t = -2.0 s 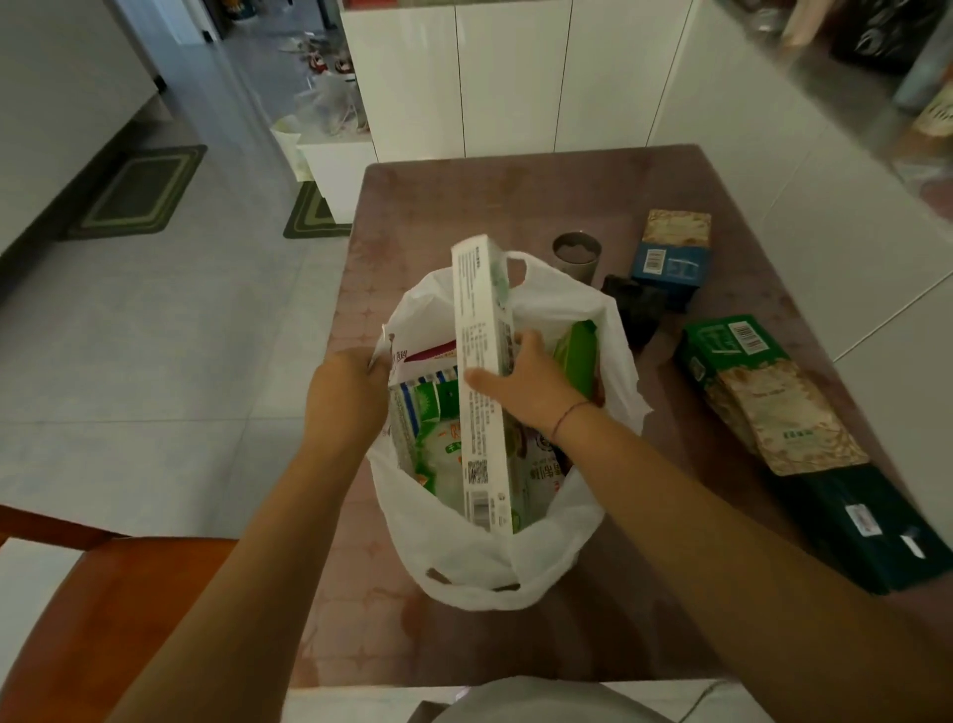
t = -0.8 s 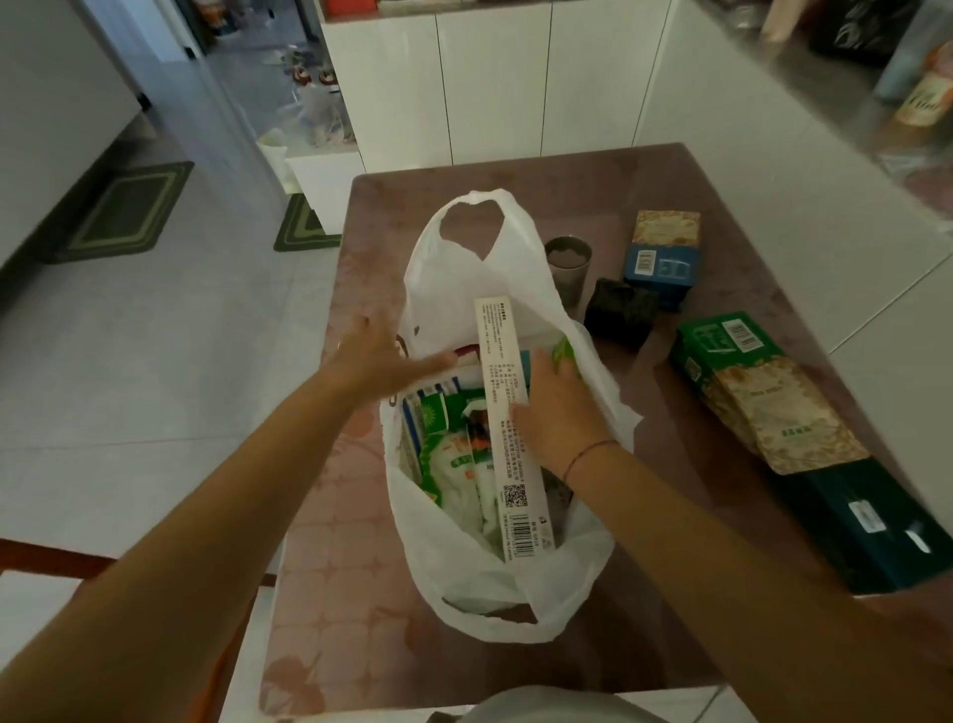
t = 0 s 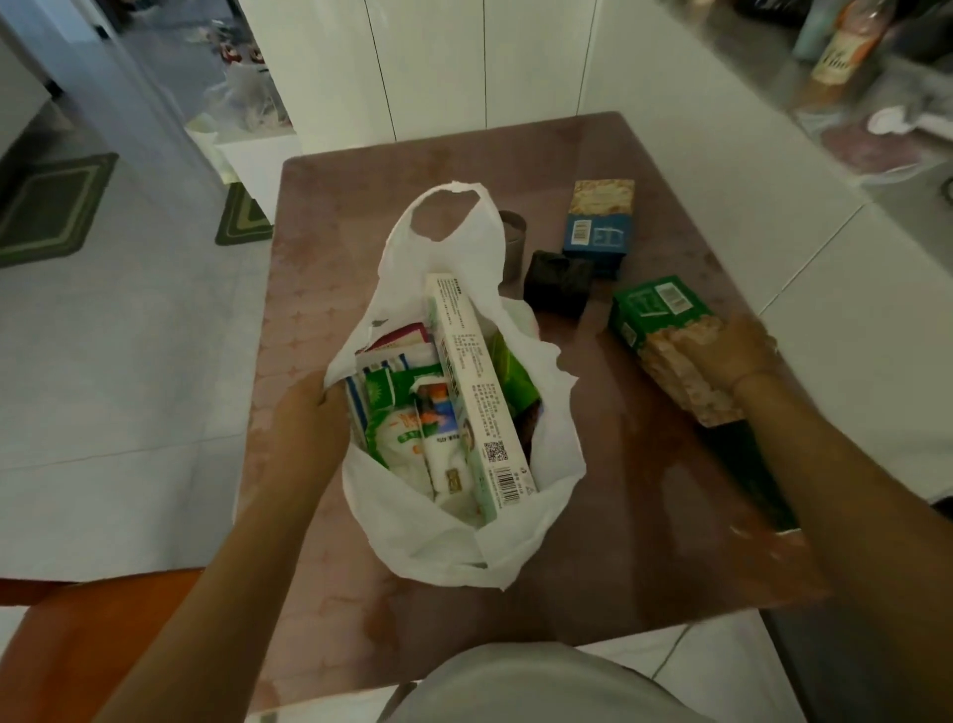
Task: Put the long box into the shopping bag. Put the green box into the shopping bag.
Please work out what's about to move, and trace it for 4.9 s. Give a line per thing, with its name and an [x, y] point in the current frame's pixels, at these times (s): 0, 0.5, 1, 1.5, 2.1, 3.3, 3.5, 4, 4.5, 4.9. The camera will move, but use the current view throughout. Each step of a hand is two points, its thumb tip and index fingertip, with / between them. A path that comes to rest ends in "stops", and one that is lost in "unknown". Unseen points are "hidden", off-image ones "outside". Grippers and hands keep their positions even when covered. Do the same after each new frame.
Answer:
green and tan packet: [681, 346] [640, 384] [612, 371] [546, 245] [418, 401] [432, 398] [406, 380] [446, 403] [401, 328] [401, 328]
dark green tissue pack: [752, 474] [752, 474] [752, 474] [752, 474] [752, 474] [752, 474] [822, 454] [728, 355] [412, 363] [389, 413]
left hand: [335, 380]/[364, 394] [345, 361]/[368, 386] [328, 361]/[349, 392] [310, 350]/[353, 375] [304, 348]/[343, 374] [381, 310]/[323, 273] [530, 319]/[506, 283] [491, 339]/[461, 305] [336, 325]/[321, 340] [330, 289]/[335, 322]
right hand: [669, 330]/[713, 322] [638, 382]/[656, 366] [617, 357]/[624, 359] [576, 222]/[580, 240] [398, 395]/[442, 311] [670, 420]/[729, 361] [712, 458]/[791, 392] [619, 349]/[684, 274] [386, 372]/[428, 280] [367, 449]/[409, 333]

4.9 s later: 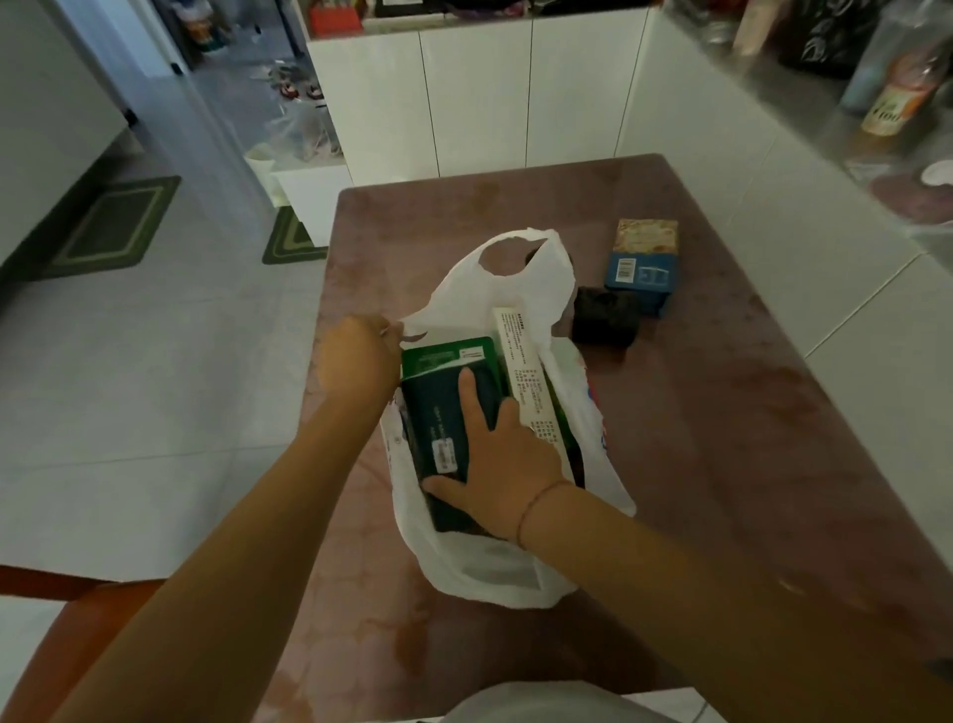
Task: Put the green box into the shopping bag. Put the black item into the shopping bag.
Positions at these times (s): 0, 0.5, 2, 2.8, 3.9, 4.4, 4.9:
dark green tissue pack: [454, 440] [469, 450] [490, 441] stops
black plastic bundle: [606, 316] [606, 316] [620, 242] [476, 293] [463, 314] [499, 306] [499, 306]
left hand: [392, 317]/[393, 347] [391, 320]/[395, 338] [410, 340]/[390, 340] [428, 276]/[424, 292] [451, 266]/[437, 275] [455, 333]/[399, 302] [427, 356]/[417, 371]
right hand: [420, 472]/[466, 362] [440, 484]/[499, 384] [600, 238]/[622, 217] [465, 304]/[494, 282] [486, 293]/[464, 273] [616, 320]/[645, 313] [554, 303]/[573, 244]

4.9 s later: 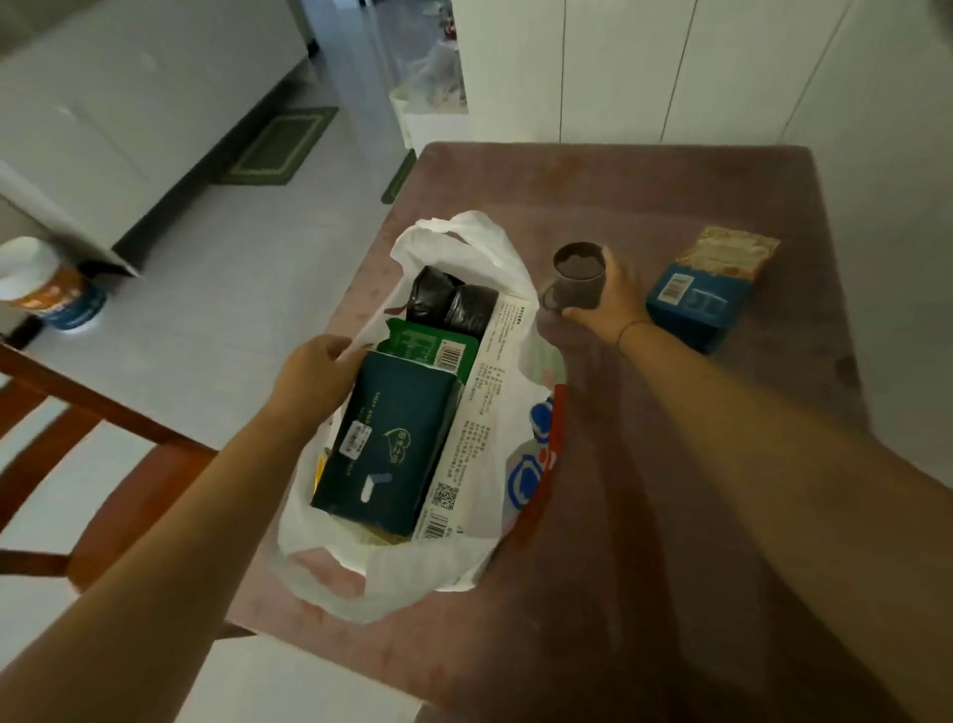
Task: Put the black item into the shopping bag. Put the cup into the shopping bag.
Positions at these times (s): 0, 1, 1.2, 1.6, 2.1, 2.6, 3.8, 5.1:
white plastic shopping bag: [424, 425] [406, 420] [392, 441] [374, 448] [378, 451] [373, 442] [394, 445] [448, 442]
grey cup with handle: [576, 277] [513, 197] [382, 294] [392, 322] [339, 324] [324, 365] [330, 393] [330, 393]
blue and tan packet: [710, 286] [710, 286] [710, 286] [710, 286] [710, 286] [710, 286] [710, 286] [655, 382]
left hand: [368, 335]/[367, 347] [330, 315]/[333, 349] [316, 311]/[321, 341] [312, 312]/[323, 342] [299, 300]/[311, 327] [291, 307]/[306, 324] [343, 333]/[327, 328] [461, 497]/[478, 445]
right hand: [561, 309]/[606, 246] [507, 211]/[566, 137] [385, 308]/[428, 231] [402, 340]/[435, 285] [366, 342]/[352, 268] [342, 368]/[332, 309] [484, 269]/[489, 262] [660, 393]/[686, 404]

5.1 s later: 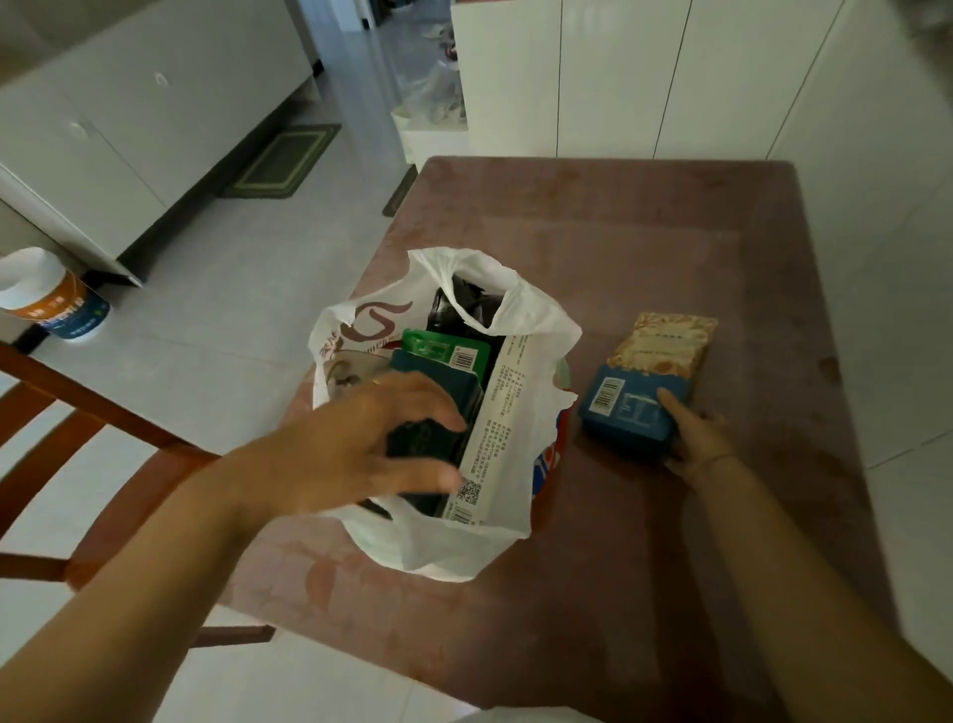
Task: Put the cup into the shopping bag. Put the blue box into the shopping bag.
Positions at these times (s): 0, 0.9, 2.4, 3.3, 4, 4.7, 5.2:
white plastic shopping bag: [450, 420] [353, 464] [415, 419] [431, 412] [444, 431] [442, 433] [436, 430]
dark green tissue pack: [432, 425] [432, 425] [432, 425] [432, 425] [432, 425] [404, 409] [373, 395]
blue and tan packet: [648, 382] [407, 376] [364, 340] [453, 407] [490, 414] [445, 401] [445, 401]
left hand: [461, 467]/[477, 426] [385, 514]/[398, 512] [419, 190]/[398, 223] [508, 416]/[490, 319] [556, 399]/[500, 310] [427, 414]/[430, 377] [397, 398]/[406, 382]
right hand: [652, 390]/[678, 403] [421, 403]/[457, 373] [396, 287]/[441, 290] [558, 360]/[546, 398] [572, 369]/[561, 403] [570, 357]/[556, 388] [598, 380]/[599, 418]

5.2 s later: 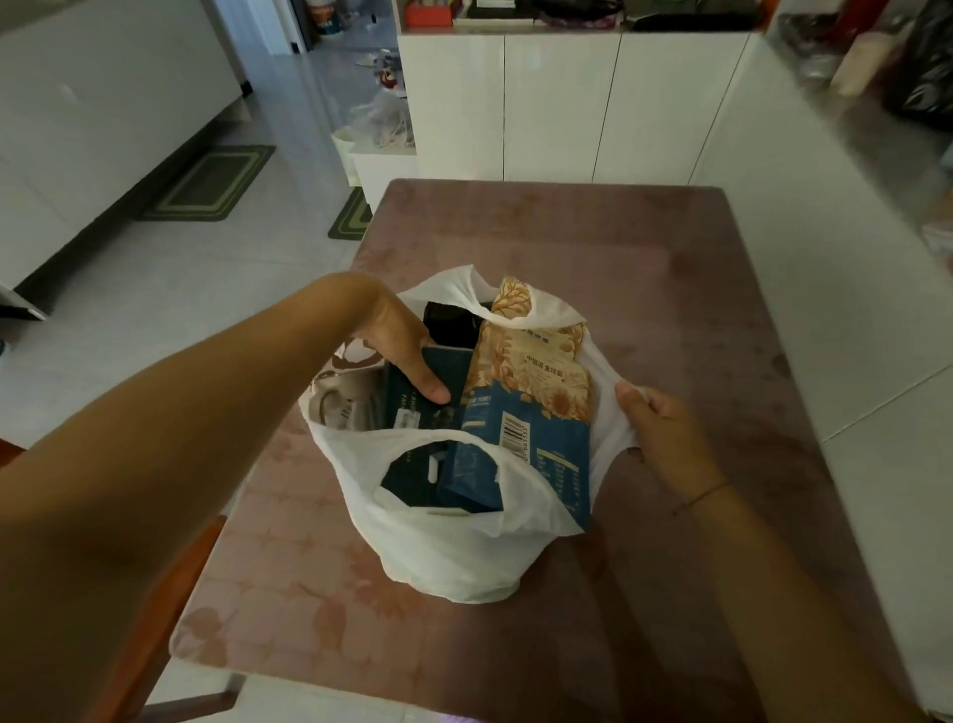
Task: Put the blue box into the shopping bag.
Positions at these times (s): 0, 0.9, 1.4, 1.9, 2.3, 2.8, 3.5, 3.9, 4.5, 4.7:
white plastic shopping bag: [465, 444] [468, 454] [461, 437] [454, 440] [468, 445] [463, 457] [561, 404] [573, 404] [568, 400] [564, 400]
dark green tissue pack: [424, 410] [535, 325] stops
blue and tan packet: [521, 405] [521, 405] [521, 405] [521, 405] [521, 405] [521, 405] [521, 405] [521, 405] [593, 407] [592, 406]
left hand: [439, 412]/[431, 398] [517, 298]/[534, 262] [528, 521]/[562, 475] [534, 563]/[543, 507] [408, 500]/[349, 435] [573, 455]/[518, 428] [433, 223]/[415, 195] [482, 335]/[421, 293] [621, 482]/[636, 457] [609, 476]/[634, 442]
right hand: [617, 383]/[625, 418] [583, 372]/[584, 401] [591, 364]/[586, 382] [550, 344]/[577, 325] [502, 288]/[504, 300] [490, 268]/[481, 286] [714, 185]/[685, 204] [661, 377]/[691, 331] [717, 356]/[709, 377] [699, 402]/[718, 440]

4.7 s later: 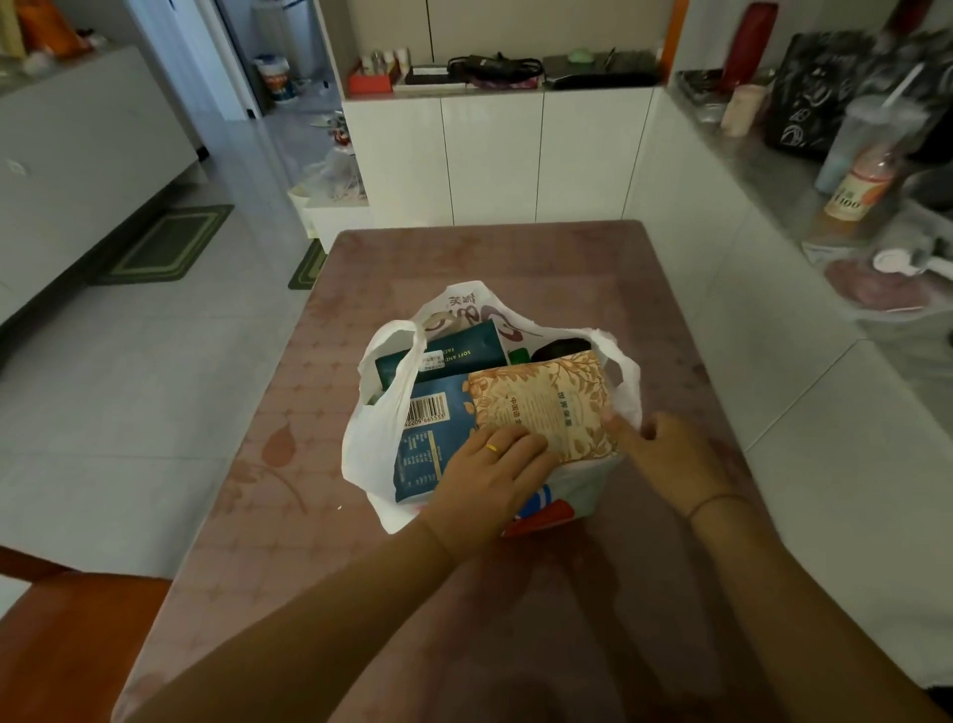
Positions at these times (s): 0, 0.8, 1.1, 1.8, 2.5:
blue and tan packet: [503, 422] [486, 414] [473, 415] [479, 420] [479, 420]
left hand: [532, 486]/[549, 452] [433, 537]/[437, 496] [420, 505]/[414, 491] [416, 384]/[359, 345] [368, 304]/[361, 300]
right hand: [600, 409]/[623, 443] [602, 363]/[581, 402] [432, 457]/[425, 376] [543, 371]/[615, 310] [575, 312]/[591, 271]

